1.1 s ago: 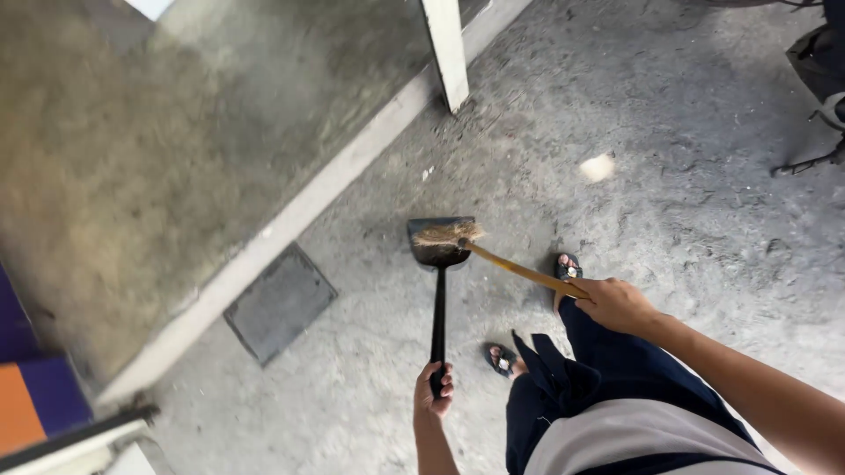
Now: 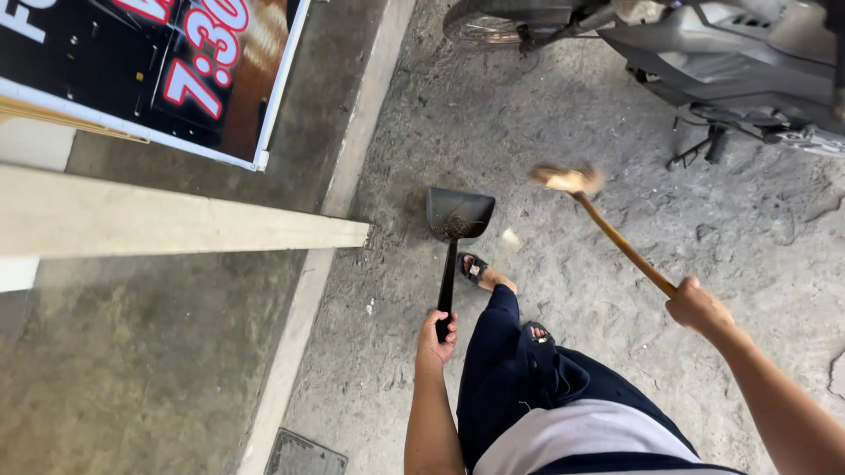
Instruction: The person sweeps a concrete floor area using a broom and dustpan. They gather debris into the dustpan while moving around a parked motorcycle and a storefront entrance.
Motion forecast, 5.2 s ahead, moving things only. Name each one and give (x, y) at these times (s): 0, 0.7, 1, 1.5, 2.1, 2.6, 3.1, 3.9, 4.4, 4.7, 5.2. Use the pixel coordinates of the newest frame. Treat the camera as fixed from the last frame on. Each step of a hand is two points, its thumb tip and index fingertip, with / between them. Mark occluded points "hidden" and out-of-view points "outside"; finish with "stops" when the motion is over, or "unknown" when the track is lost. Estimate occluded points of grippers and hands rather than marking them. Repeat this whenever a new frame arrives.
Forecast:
black long-handled dustpan: (458, 219) (431, 182) (426, 174) (424, 156) (412, 151) (401, 163) (401, 173) (394, 186) (393, 192) (394, 199) (407, 225)
broom with yellow wooden handle: (597, 219) (546, 172) (569, 133) (555, 100) (510, 69) (457, 46) (418, 23) (382, 134) (385, 149) (406, 151) (431, 197)
left hand: (446, 312)/(447, 312) (412, 276)/(415, 269) (418, 269)/(421, 263) (425, 234)/(427, 234) (424, 205)/(426, 209) (421, 210)/(424, 213) (415, 216)/(421, 216) (417, 202)/(418, 203) (417, 208)/(419, 208) (420, 221)/(422, 224) (432, 244)/(436, 246)
right hand: (673, 297)/(684, 295) (559, 221)/(563, 222) (609, 201)/(615, 190) (578, 147)/(582, 142) (531, 110)/(536, 103) (495, 79)/(493, 75) (458, 48)/(459, 45) (443, 118)/(426, 121) (447, 128)/(427, 131) (473, 99)/(455, 104) (508, 153)/(486, 153)

